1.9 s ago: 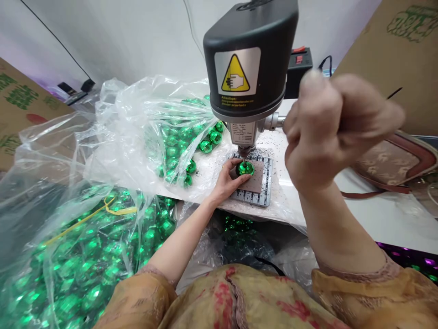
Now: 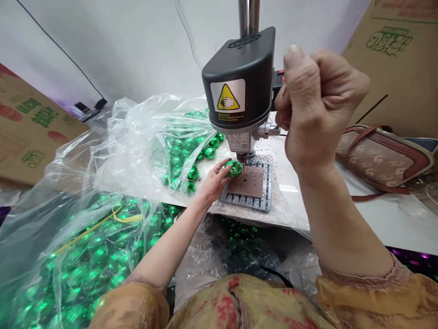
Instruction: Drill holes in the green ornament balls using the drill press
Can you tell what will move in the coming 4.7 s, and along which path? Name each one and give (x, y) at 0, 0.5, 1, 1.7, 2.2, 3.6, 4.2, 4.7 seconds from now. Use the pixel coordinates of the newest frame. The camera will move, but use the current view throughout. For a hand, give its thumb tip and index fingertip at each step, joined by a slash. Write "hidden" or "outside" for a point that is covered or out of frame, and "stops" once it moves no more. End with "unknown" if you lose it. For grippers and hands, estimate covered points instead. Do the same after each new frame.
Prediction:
green faceted ornament ball: (234, 169) (241, 169) (245, 172) (242, 171) (240, 172) hidden hidden hidden
drill press feed lever: (282, 117) (285, 116) (281, 116) (276, 132) (276, 140) (282, 127) (283, 131) (282, 127)
clear plastic collection bag: (241, 251) (241, 251) (241, 251) (241, 251) (241, 251) (241, 251) (247, 264) (233, 278)
left hand: (232, 165)/(231, 159) (244, 176)/(236, 160) (249, 181)/(242, 166) (250, 184)/(243, 170) (250, 183)/(243, 169) (236, 237)/(243, 226) (243, 276)/(247, 280) (216, 309)/(223, 289)
right hand: (285, 51)/(288, 109) (285, 52)/(289, 107) (282, 52)/(295, 108) (277, 130)/(280, 168) (274, 145)/(290, 176) (288, 74)/(293, 124) (283, 79)/(292, 130) (283, 87)/(287, 132)

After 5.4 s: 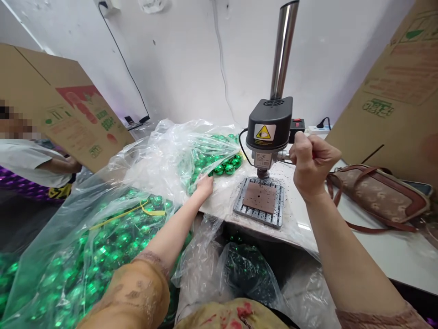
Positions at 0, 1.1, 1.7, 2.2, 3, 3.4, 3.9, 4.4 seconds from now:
green faceted ornament ball: (207, 181) (254, 188) (256, 188) (261, 190) stops
drill press feed lever: (294, 151) (294, 152) (293, 147) (294, 144) (290, 155) (289, 158) (291, 161) (292, 153)
left hand: (217, 181)/(217, 181) (260, 191)/(256, 181) (260, 193)/(254, 181) (265, 197)/(261, 183) stops
right hand: (297, 135)/(297, 160) (299, 134)/(296, 160) (302, 120)/(299, 149) (304, 113)/(300, 140) (294, 148)/(302, 176) (292, 156)/(301, 183) (286, 170)/(301, 187) (298, 135)/(302, 161)

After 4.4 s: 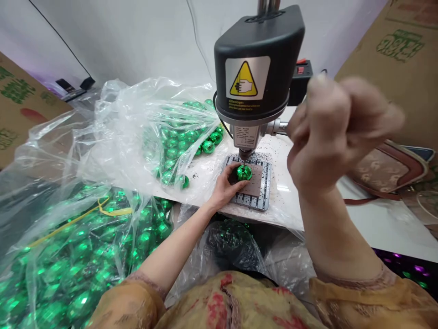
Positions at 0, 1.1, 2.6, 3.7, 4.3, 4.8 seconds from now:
green faceted ornament ball: (208, 146) (208, 146) (240, 171) (245, 171) stops
drill press feed lever: (296, 124) (309, 117) (317, 104) (290, 132) (287, 138) (290, 128)
left hand: (249, 179)/(242, 162) (246, 245)/(246, 231) (245, 176)/(240, 162) (251, 179)/(243, 164) stops
right hand: (315, 83)/(312, 140) (339, 32)/(324, 105) (345, 23)/(316, 118) (300, 129)/(302, 170) (287, 148)/(301, 179) (297, 113)/(308, 156)

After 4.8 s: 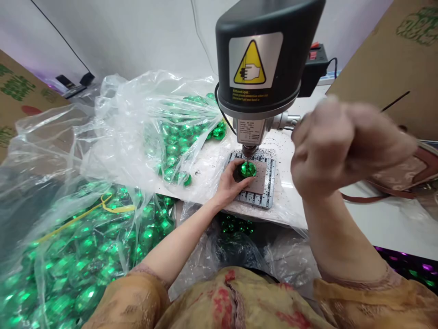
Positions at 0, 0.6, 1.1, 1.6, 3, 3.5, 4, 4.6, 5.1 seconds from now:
green faceted ornament ball: (248, 169) (244, 226) hidden hidden hidden hidden hidden hidden hidden
green faceted ornament ball: (185, 179) (185, 179) (184, 179) (194, 178) (249, 169) (248, 170) (248, 170) (243, 177) hidden
drill press feed lever: (301, 122) (306, 107) (307, 106) (312, 108) (320, 108) (303, 127) (299, 132) (315, 112) (311, 108)
left hand: (254, 177)/(245, 161) (237, 232)/(245, 223) (181, 174)/(186, 167) (195, 184)/(201, 173) (251, 178)/(245, 161) (252, 179)/(246, 162) (252, 178)/(247, 162) (249, 181)/(239, 168) (227, 186)/(233, 181)

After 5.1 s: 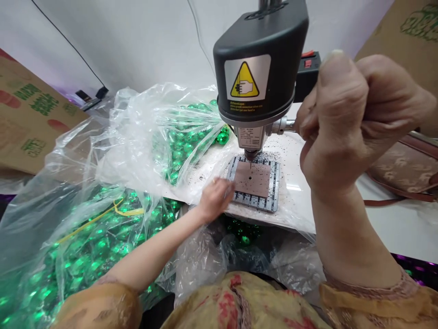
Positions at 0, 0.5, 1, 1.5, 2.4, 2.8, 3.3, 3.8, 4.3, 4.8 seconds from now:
green faceted ornament ball: (222, 136) (223, 133) (241, 168) (251, 172) (254, 172) (253, 172) (252, 172) (252, 172) hidden hidden
drill press feed lever: (302, 117) (305, 113) (308, 115) (310, 116) (306, 121) (301, 132) (297, 137) (296, 137) (303, 118) (300, 117)
left hand: (231, 189)/(237, 184) (230, 135)/(227, 130) (242, 169)/(240, 159) (253, 177)/(247, 164) (257, 179)/(250, 165) (257, 179)/(249, 167) (257, 180)/(248, 168) (257, 178)/(248, 168) (244, 247)/(252, 245) (207, 154)/(214, 150)
right hand: (327, 60)/(326, 131) (325, 67)/(324, 134) (329, 67)/(323, 136) (331, 67)/(321, 133) (316, 95)/(309, 151) (303, 132)/(303, 172) (292, 151)/(308, 179) (290, 151)/(310, 185) unknown

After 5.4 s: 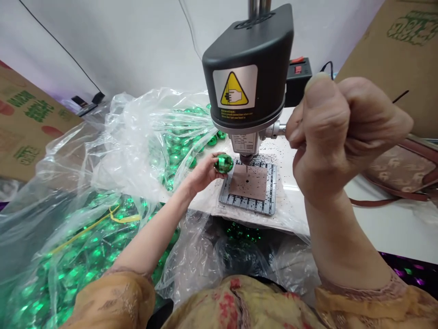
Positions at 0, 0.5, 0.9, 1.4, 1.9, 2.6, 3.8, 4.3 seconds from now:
green faceted ornament ball: (224, 164) (241, 173) (248, 176) (248, 177) (248, 177) (244, 239) hidden hidden
green faceted ornament ball: hidden (208, 152) (208, 152) (208, 152) (208, 152) (208, 152) (212, 152) (239, 172)
drill press feed lever: (293, 123) (296, 125) (295, 125) (290, 138) (287, 143) (289, 128) (294, 125) (294, 127)
left hand: (220, 157)/(225, 154) (246, 181)/(241, 166) (255, 185)/(247, 167) (254, 185)/(246, 169) (254, 186)/(246, 168) (245, 258)/(248, 243) (215, 147)/(211, 142) (240, 172)/(236, 160)
right hand: (309, 84)/(316, 145) (309, 84)/(309, 146) (311, 86)/(312, 146) (291, 143)/(293, 178) (279, 163)/(300, 189) (303, 71)/(317, 137) (308, 87)/(312, 146) (310, 89)/(313, 148)

